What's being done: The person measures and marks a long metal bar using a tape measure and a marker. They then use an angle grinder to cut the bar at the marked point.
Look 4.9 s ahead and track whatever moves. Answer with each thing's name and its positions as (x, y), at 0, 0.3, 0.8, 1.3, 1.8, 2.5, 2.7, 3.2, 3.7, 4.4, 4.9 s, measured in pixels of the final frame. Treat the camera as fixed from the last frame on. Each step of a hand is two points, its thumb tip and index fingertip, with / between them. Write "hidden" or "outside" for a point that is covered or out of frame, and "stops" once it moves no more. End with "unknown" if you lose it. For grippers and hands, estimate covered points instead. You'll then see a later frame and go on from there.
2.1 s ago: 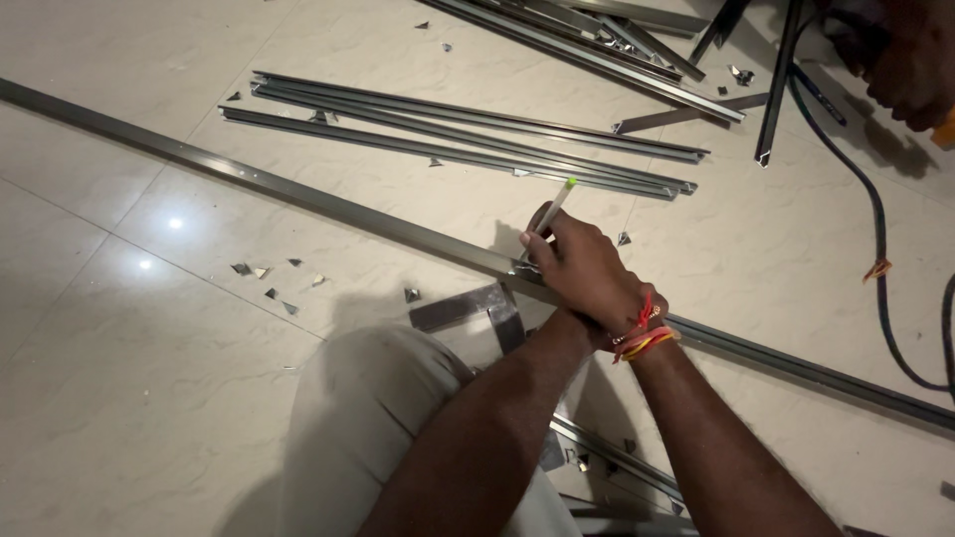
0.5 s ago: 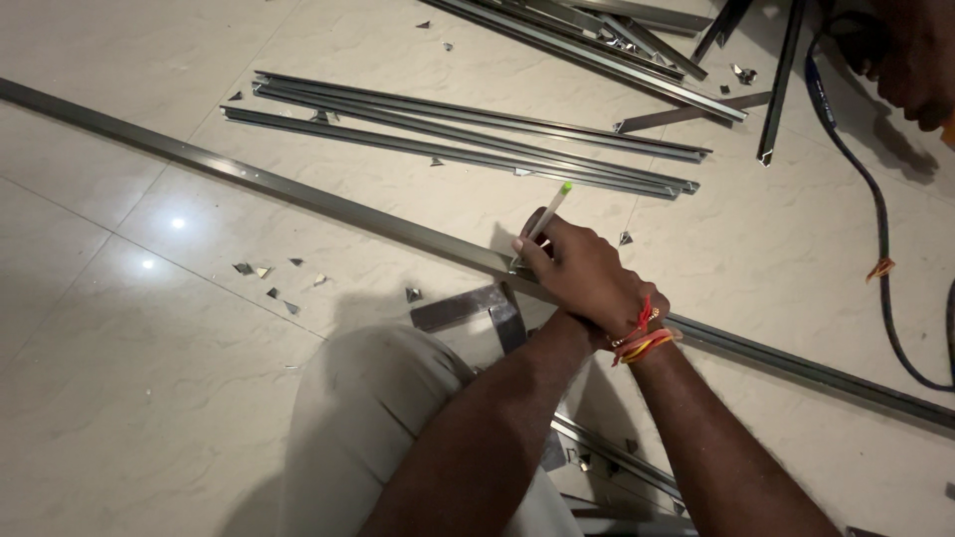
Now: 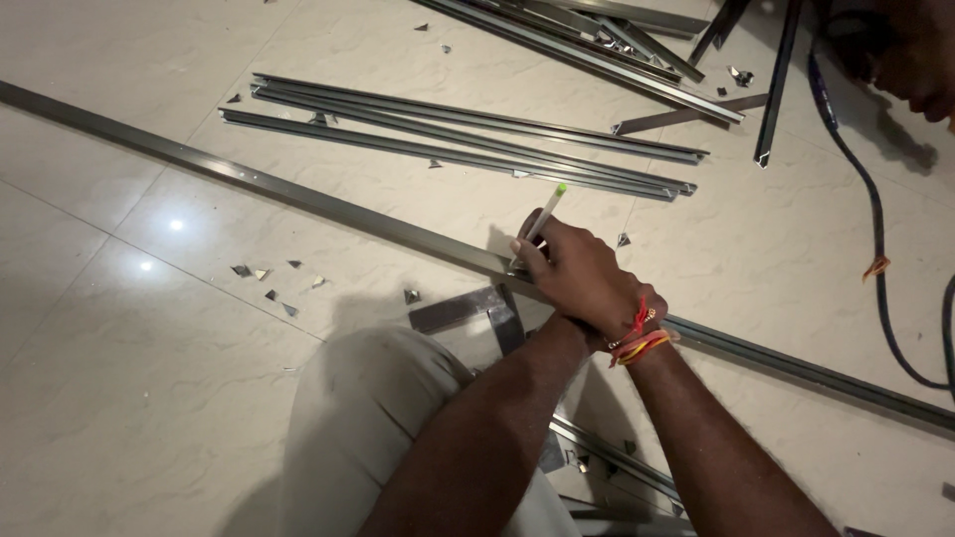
long steel bar: hidden hidden (401, 246) (500, 272) (499, 271) (418, 277) (419, 281) (420, 273) (386, 250) (409, 259) (408, 247)
short mitred steel channel: hidden hidden (724, 345) (604, 290) (572, 285) (645, 265) (681, 292) (708, 315) stops
white pen with green end: (542, 219) (555, 213) (881, 333) (864, 393) (838, 394) (696, 358) (679, 357) (683, 344) (736, 378) (771, 358) (666, 340)
right hand: (521, 246)/(528, 243) (532, 235)/(542, 231) (834, 361)/(818, 357) (831, 380)/(799, 383) (789, 370)/(777, 384) (647, 349)/(629, 359) (633, 349)/(619, 359) (640, 341)/(626, 360) (711, 398)/(704, 407) (739, 348)/(705, 354) (629, 363)/(649, 355)

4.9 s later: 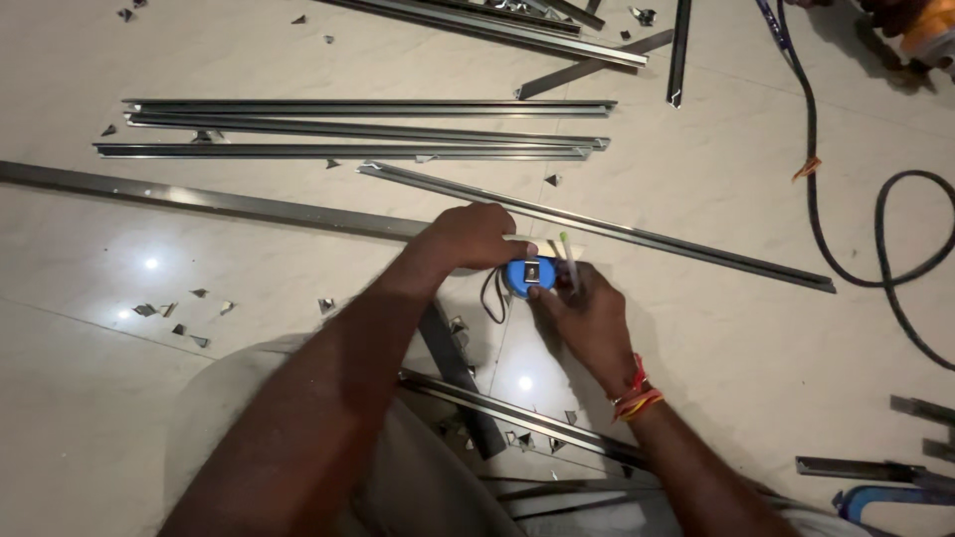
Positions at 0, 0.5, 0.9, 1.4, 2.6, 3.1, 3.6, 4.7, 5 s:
white pen with green end: (570, 263) (670, 228) (633, 244) (607, 255) (607, 256) (608, 255) (606, 255) (618, 292) (617, 317)
left hand: (532, 251)/(500, 251) (524, 264)/(485, 262) (523, 264)/(484, 262) (521, 267)/(481, 268) (526, 267)/(486, 267) (530, 267)/(486, 269) (531, 266)/(486, 269) (531, 266)/(489, 269) (534, 265)/(496, 265)
right hand: (536, 292)/(558, 281) (638, 234)/(618, 255) (609, 252)/(596, 254) (583, 269)/(570, 262) (583, 269)/(571, 264) (582, 268)/(572, 263) (584, 267)/(572, 262) (626, 307)/(637, 318) (618, 339)/(626, 340)

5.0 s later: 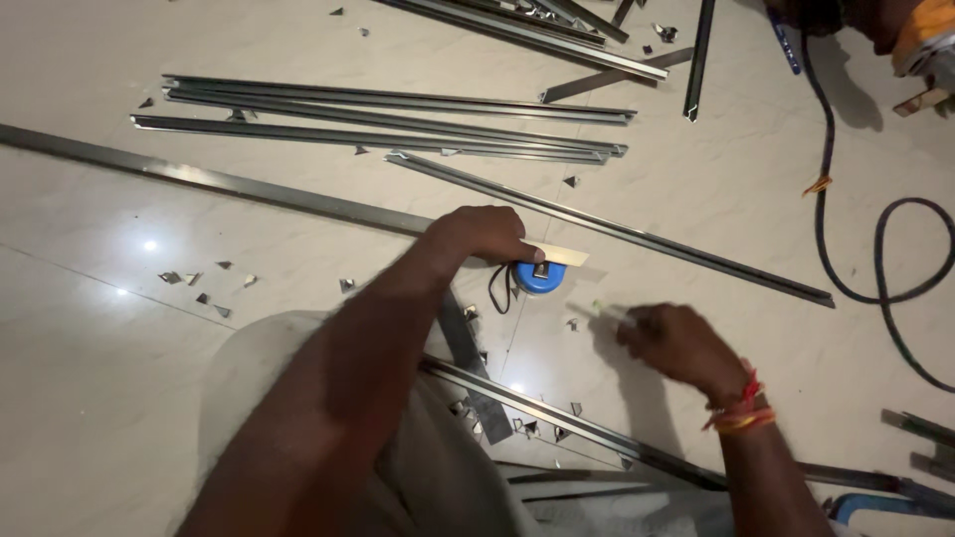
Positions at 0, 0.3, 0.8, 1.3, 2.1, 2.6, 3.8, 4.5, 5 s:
shiny mitred steel channel: (671, 464) (665, 465) (739, 431) (727, 399) (723, 384) (709, 390) (684, 364) stops
white pen with green end: (618, 315) (556, 392) (675, 369) (713, 346) (699, 332) (688, 337) hidden hidden hidden
right hand: (618, 335)/(626, 338) (574, 425)/(566, 380) (670, 406)/(684, 393) (689, 370)/(710, 372) (683, 357)/(691, 350) (670, 361)/(682, 357) unknown

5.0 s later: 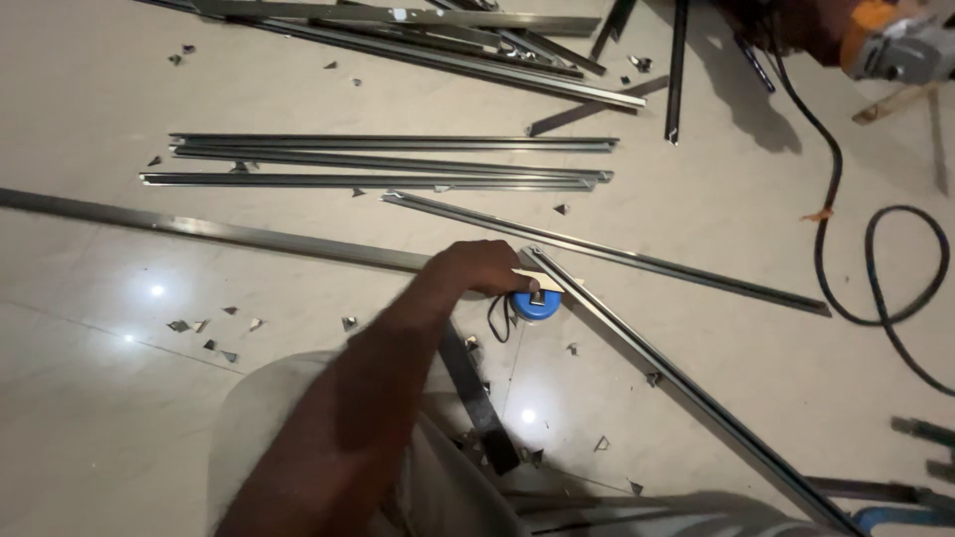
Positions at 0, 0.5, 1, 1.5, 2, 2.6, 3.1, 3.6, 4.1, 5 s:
long steel bar: (288, 245) (242, 235) (236, 233) (255, 237) (266, 237) stops
short mitred steel channel: (606, 254) (617, 250) (555, 232) (386, 200) stops
shiny mitred steel channel: (698, 400) (698, 400) (698, 400) (698, 400) (693, 388) (708, 375) (690, 377) stops
white pen with green end: hidden (683, 257) (618, 221) (625, 255) (702, 378) (706, 351) (684, 360) (696, 344) stops
right hand: (944, 531)/(867, 451) (673, 269)/(687, 254) (605, 244)/(610, 229) (612, 265)/(621, 269) (691, 406)/(708, 392) (688, 380)/(700, 383) (664, 384)/(672, 382) (677, 362)/(674, 363) (674, 361)/(672, 363) (669, 358)/(670, 364)

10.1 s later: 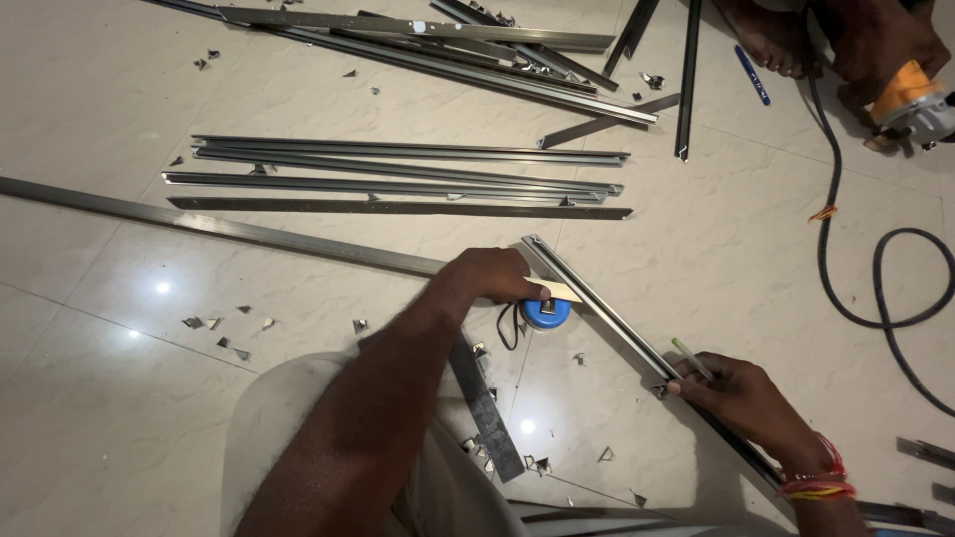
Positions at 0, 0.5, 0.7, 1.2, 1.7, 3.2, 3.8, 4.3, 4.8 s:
shiny mitred steel channel: (689, 397) (689, 397) (690, 399) (695, 403) (647, 275) (758, 414) (664, 404) (743, 431) (733, 317)
white pen with green end: (694, 359) (695, 364) (716, 375) (766, 453) (665, 273) hidden (715, 412) (767, 389) (824, 363)
dark L-shaped try square: (469, 374) (469, 374) (469, 374) (469, 374) (469, 374) (469, 374) (467, 351) stops
right hand: (668, 383)/(675, 380) (672, 390)/(681, 385) (692, 400)/(705, 402) (764, 483)/(772, 465) (664, 295)/(664, 283) (837, 495)/(841, 490) (720, 439)/(719, 427) (837, 475)/(833, 474) (786, 390)/(783, 369)

